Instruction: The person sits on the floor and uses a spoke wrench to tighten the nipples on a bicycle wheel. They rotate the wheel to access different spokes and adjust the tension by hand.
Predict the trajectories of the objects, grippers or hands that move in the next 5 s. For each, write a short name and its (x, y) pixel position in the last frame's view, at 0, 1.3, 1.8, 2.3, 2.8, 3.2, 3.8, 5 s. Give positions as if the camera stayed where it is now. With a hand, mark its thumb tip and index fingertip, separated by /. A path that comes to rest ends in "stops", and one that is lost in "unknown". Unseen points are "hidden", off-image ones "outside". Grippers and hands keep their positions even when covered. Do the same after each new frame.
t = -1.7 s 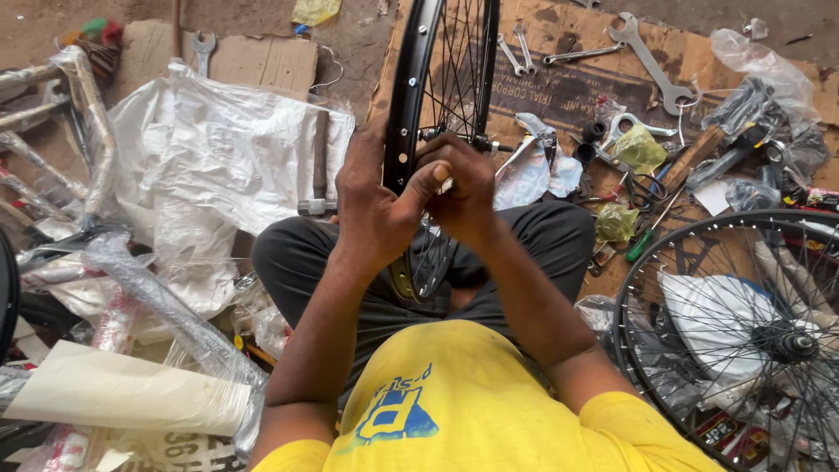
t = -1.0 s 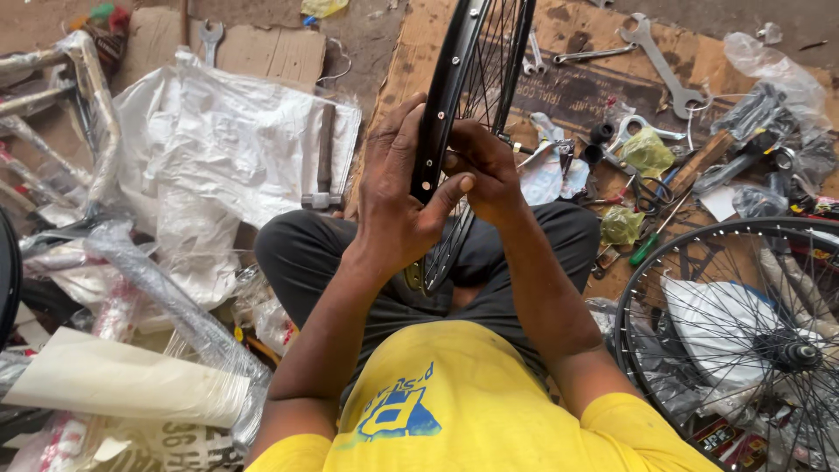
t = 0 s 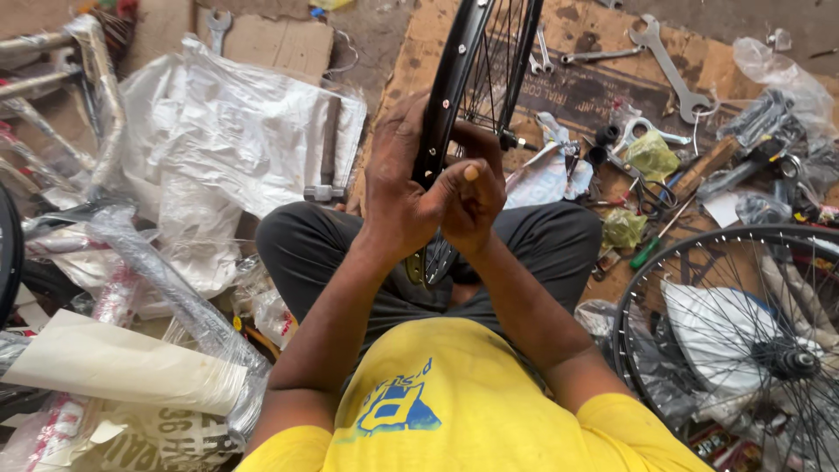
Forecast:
black spoked bicycle wheel: (467, 118) (448, 120) (453, 122) (448, 122) (453, 122) (466, 122) (471, 123) (462, 124)
small metal spoke wrench: hidden (440, 133) (464, 153) hidden hidden hidden hidden (449, 162)
left hand: (471, 167)/(431, 97) (463, 166)/(421, 104) (468, 164)/(423, 96) (476, 165)/(426, 93) (484, 173)/(438, 99) (492, 180)/(452, 110) (485, 184)/(453, 123) (466, 178)/(424, 109)
right hand: (448, 170)/(452, 156) (444, 133)/(432, 113) (428, 160)/(432, 127) (424, 136)/(437, 105) (463, 150)/(467, 117) (494, 183)/(482, 123) (490, 142)/(497, 128) (445, 181)/(442, 159)

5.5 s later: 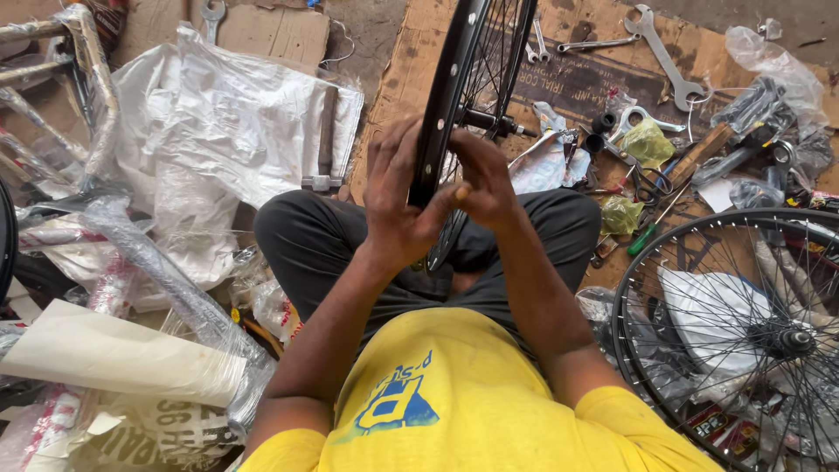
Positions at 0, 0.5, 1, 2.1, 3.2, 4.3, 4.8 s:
black spoked bicycle wheel: (465, 115) (460, 110) (463, 113) (456, 104) (442, 117) (465, 128) (466, 130)
small metal spoke wrench: (457, 155) (466, 154) (465, 157) (466, 135) hidden (460, 140) (462, 155)
left hand: (464, 183)/(423, 119) (470, 184)/(424, 117) (471, 169)/(427, 98) (464, 189)/(418, 122) (454, 153)/(405, 87) (466, 183)/(420, 127) (473, 165)/(434, 101)
right hand: (459, 189)/(443, 145) (458, 158)/(464, 140) (443, 168)/(463, 139) (445, 139)/(456, 125) (439, 143)/(440, 134) (459, 148)/(462, 130) (451, 166)/(458, 163)

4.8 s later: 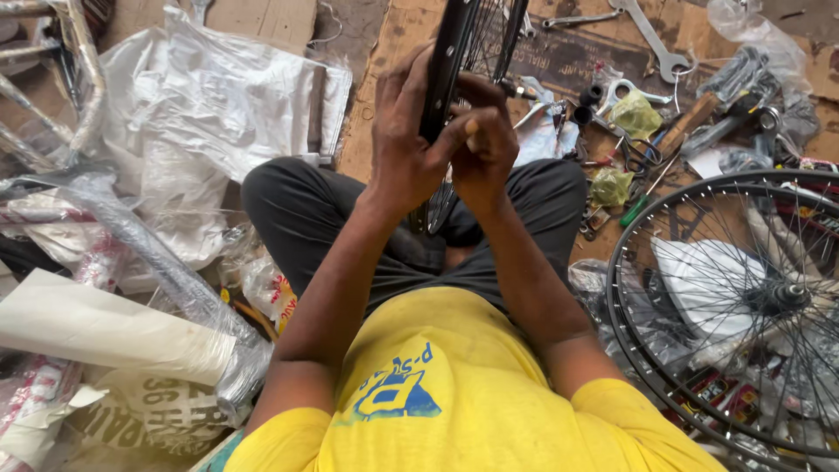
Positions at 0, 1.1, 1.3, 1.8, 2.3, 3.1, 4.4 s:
left hand: (469, 116)/(430, 47) (471, 133)/(429, 61) (479, 130)/(433, 53) (474, 129)/(433, 51) (477, 142)/(434, 53) (471, 148)/(427, 80) (469, 145)/(428, 71)
right hand: (447, 120)/(455, 118) (464, 127)/(457, 96) (473, 129)/(441, 90) (449, 141)/(447, 122) (455, 153)/(422, 105) (457, 113)/(469, 102) (443, 145)/(449, 126)

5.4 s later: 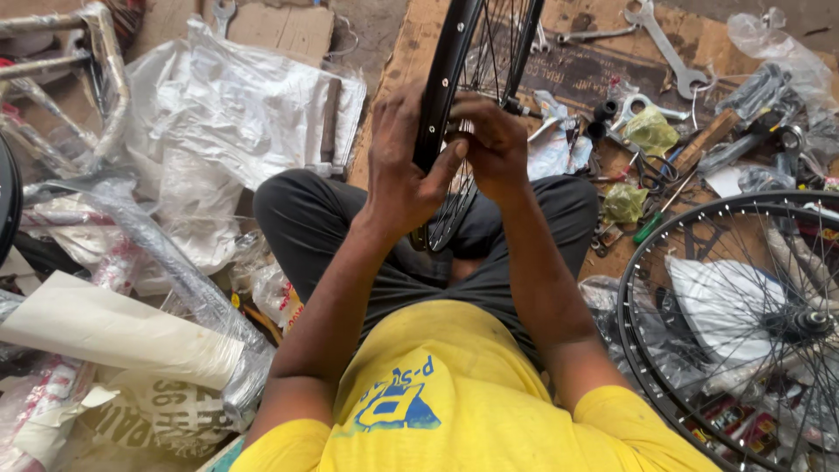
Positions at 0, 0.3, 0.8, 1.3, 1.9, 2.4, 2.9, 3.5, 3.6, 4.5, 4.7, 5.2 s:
black spoked bicycle wheel: (468, 94) (470, 98) (484, 105) (477, 94) (475, 99) (471, 99) (470, 98) (468, 94) (465, 91) (470, 93) (473, 92) (464, 102)
left hand: (466, 140)/(435, 81) (470, 141)/(426, 68) (483, 151)/(445, 73) (481, 142)/(443, 73) (472, 162)/(430, 90) (478, 154)/(431, 69) (478, 161)/(433, 73) (467, 154)/(423, 80) (469, 156)/(424, 79) (465, 169)/(428, 107) (463, 172)/(419, 109) (451, 145)/(406, 71)
right hand: (455, 140)/(456, 115) (447, 151)/(447, 111) (424, 140)/(434, 124) (444, 123)/(459, 123) (464, 130)/(467, 120) (454, 148)/(459, 131) (429, 140)/(448, 107) (447, 148)/(445, 113) (444, 146)/(455, 130) (461, 145)/(470, 135) (443, 144)/(448, 129) (439, 140)/(424, 104)

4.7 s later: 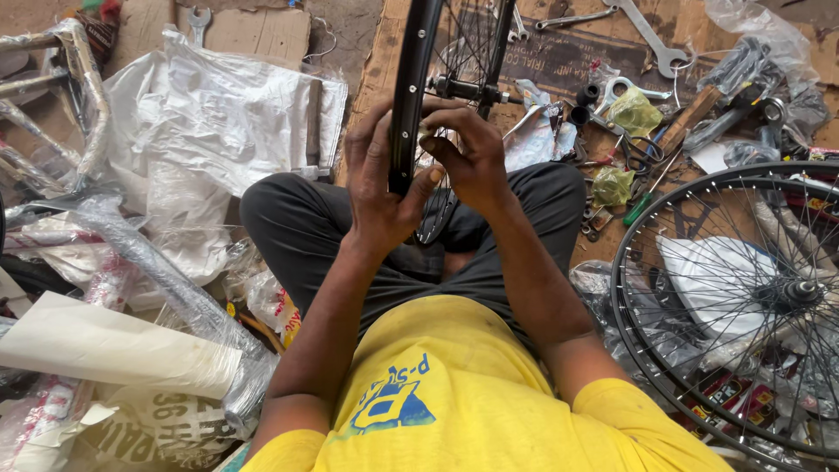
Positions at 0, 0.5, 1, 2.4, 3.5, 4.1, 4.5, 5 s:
left hand: (442, 168)/(393, 108) (428, 141)/(375, 70) (443, 141)/(391, 67) (439, 162)/(397, 104) (439, 144)/(400, 83) (437, 129)/(397, 79) (440, 132)/(404, 75) (447, 143)/(400, 78)
right hand: (423, 141)/(426, 126) (418, 137)/(401, 103) (410, 121)/(426, 95) (432, 143)/(435, 131) (417, 183)/(430, 171) (419, 168)/(421, 144) (406, 181)/(422, 162) (431, 127)/(434, 118)

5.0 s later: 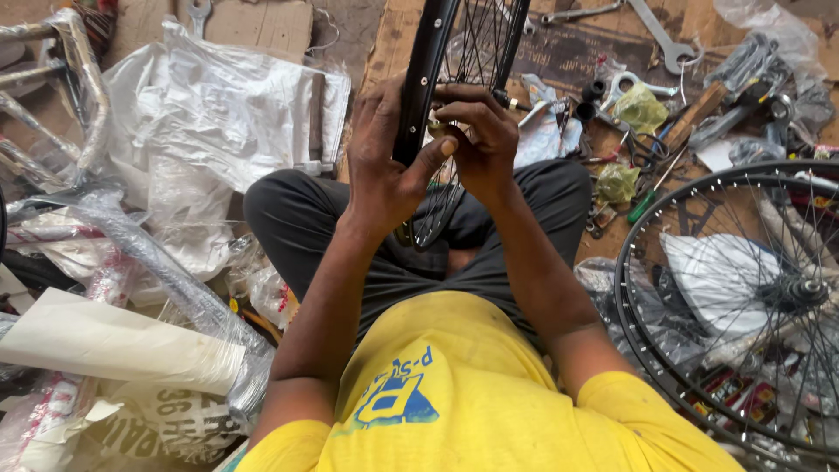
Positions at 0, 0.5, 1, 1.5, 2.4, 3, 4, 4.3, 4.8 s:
small metal spoke wrench: (440, 130) (439, 132) (434, 131) (429, 130) (437, 143) (442, 150) hidden hidden (435, 145)
left hand: (455, 141)/(410, 74) (452, 145)/(410, 76) (448, 155)/(398, 82) (437, 148)/(399, 83) (435, 135)/(389, 73) (446, 157)/(402, 89) (446, 154)/(401, 87) (454, 161)/(408, 89) (456, 166)/(416, 99)
right hand: (438, 124)/(441, 115) (445, 145)/(434, 108) (398, 137)/(407, 117) (414, 146)/(427, 135) (414, 167)/(423, 149) (413, 150)/(411, 132) (416, 154)/(423, 123) (401, 158)/(409, 144) (447, 145)/(414, 140)

